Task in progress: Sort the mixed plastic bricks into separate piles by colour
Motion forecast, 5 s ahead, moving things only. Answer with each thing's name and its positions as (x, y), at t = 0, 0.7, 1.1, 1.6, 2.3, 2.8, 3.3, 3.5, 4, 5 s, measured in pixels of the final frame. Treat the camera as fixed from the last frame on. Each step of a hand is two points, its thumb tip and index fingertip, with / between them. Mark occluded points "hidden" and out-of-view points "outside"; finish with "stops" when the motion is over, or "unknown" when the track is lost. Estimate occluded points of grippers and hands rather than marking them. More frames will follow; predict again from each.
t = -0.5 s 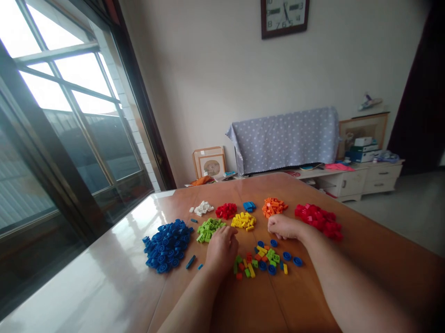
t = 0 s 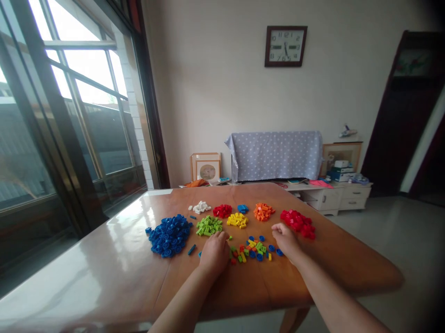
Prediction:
round dark blue piece: (280, 253) (282, 250) (259, 253) (223, 259) hidden hidden hidden hidden hidden hidden
left hand: (225, 244)/(230, 241) (218, 268)/(223, 264) (224, 265)/(225, 272) (220, 260)/(222, 264) (171, 253)/(172, 254) (164, 252)/(163, 248) (179, 259)/(183, 256) (186, 264)/(192, 259) (195, 258)/(199, 257) (199, 259)/(203, 257)
right hand: (274, 232)/(272, 230) (279, 251)/(278, 247) (231, 269)/(227, 263) (225, 262)/(221, 256) (224, 263)/(222, 255) (225, 263)/(223, 262) (228, 263)/(225, 267) (228, 263)/(225, 267) (229, 263)/(225, 266) (273, 246)/(274, 250)

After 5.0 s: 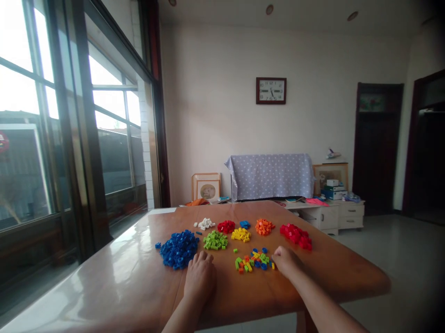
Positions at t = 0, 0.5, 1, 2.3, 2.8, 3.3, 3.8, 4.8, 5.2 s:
round dark blue piece: (273, 257) (222, 264) (208, 256) hidden hidden hidden hidden hidden hidden
round dark blue piece: (264, 250) (264, 250) (264, 250) (264, 250) (264, 250) hidden hidden (232, 261) (205, 252)
left hand: (211, 267)/(214, 266) (220, 270)/(220, 265) (209, 261)/(208, 260) (223, 263)/(227, 266) (230, 267)/(231, 271) (233, 269)/(235, 271) (232, 267)/(233, 272) (229, 266)/(232, 262) (205, 257)/(205, 251)
right hand: (276, 256)/(277, 260) (227, 261)/(227, 264) (225, 262)/(222, 265) (236, 254)/(233, 253) (243, 263)/(245, 254) (248, 255)/(244, 247) (268, 249)/(266, 247) (234, 261)/(233, 262) (236, 260)/(236, 265)

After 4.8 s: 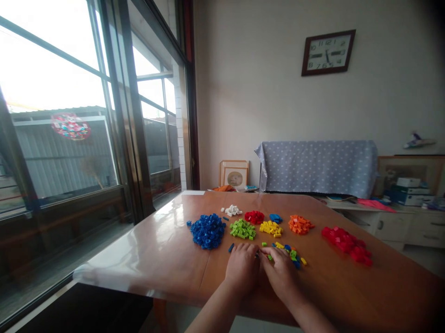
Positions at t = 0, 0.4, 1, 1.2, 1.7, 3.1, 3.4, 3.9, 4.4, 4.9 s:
round dark blue piece: (259, 252) (231, 238) hidden hidden hidden hidden hidden hidden hidden hidden
left hand: (257, 258)/(260, 254) (231, 242)/(232, 236) (210, 233)/(207, 229) (222, 236)/(221, 232) (250, 251)/(252, 248) (256, 256)/(258, 258) (256, 255)/(258, 258) (263, 257)/(262, 253) (260, 257)/(260, 250) (259, 254)/(259, 251)
right hand: (262, 254)/(261, 254) (265, 253)/(264, 257) (266, 253)/(264, 259) (267, 253)/(264, 258) (286, 247)/(282, 244) (277, 252)/(279, 254) (276, 250)/(277, 252) (267, 249)/(265, 255) (272, 244)/(270, 244) (310, 234)/(307, 231)

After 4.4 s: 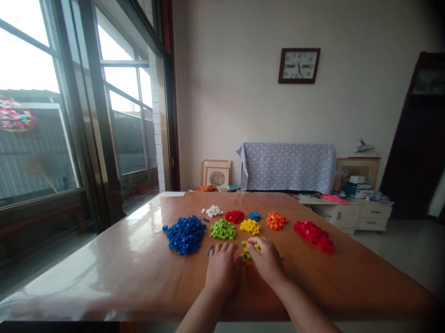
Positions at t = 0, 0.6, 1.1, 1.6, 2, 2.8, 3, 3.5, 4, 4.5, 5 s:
lime green brick: (247, 249) (247, 249) (247, 249) (247, 249) (247, 249) (247, 249) (247, 249) (247, 249) (247, 249) (247, 249) (234, 239)
left hand: (239, 258)/(239, 251) (238, 256)/(238, 252) (238, 254)/(239, 252) (238, 254)/(239, 255) (239, 254)/(239, 257) (239, 254)/(240, 258) (240, 255)/(240, 260) (243, 258)/(242, 263) (242, 257)/(242, 261) (244, 256)/(243, 256) (246, 250)/(244, 249)
right hand: (251, 243)/(249, 244) (285, 230)/(283, 227) unknown

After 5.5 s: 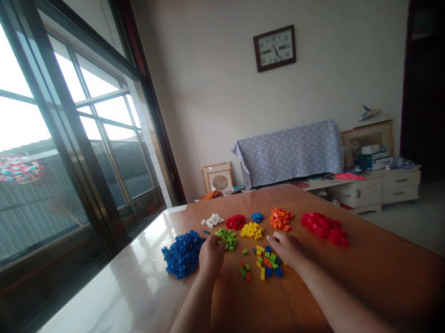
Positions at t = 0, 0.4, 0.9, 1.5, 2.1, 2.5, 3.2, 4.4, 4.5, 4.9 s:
small lime green brick: (245, 252) (245, 252) (245, 252) (236, 248) (227, 245) (227, 246) hidden hidden hidden hidden
left hand: (223, 243)/(222, 242) (223, 249)/(224, 244) (225, 251)/(229, 247) (246, 258)/(249, 263) (224, 245)/(228, 240) (228, 247)/(233, 244) (241, 267)/(246, 262) (245, 251)/(249, 245) (242, 249)/(247, 245) (240, 248)/(244, 244)
right hand: (269, 237)/(278, 248) (269, 237)/(279, 248) (269, 238)/(278, 248) (270, 239)/(278, 248) (270, 238)/(278, 248) (270, 238)/(279, 248) (270, 239)/(278, 249) (284, 231)/(282, 232) unknown

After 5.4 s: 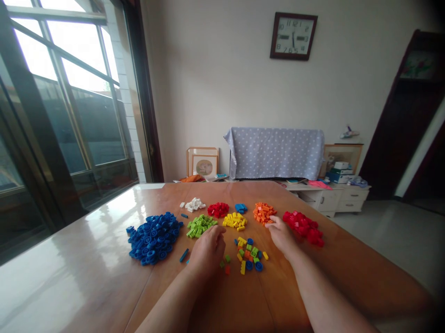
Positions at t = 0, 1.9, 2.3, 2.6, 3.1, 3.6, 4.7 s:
long green brick: (222, 264) (208, 251) hidden hidden hidden hidden hidden
small lime green brick: (227, 258) (204, 236) hidden hidden hidden hidden hidden
small dark blue piece: (250, 241) (250, 241) (250, 241) (250, 241) (250, 241) (252, 242) (231, 243)
left hand: (222, 239)/(227, 235) (200, 241)/(205, 237) (199, 248)/(204, 244) (197, 243)/(201, 239) (215, 245)/(221, 242) (225, 248)/(231, 248) (231, 252)/(233, 244)

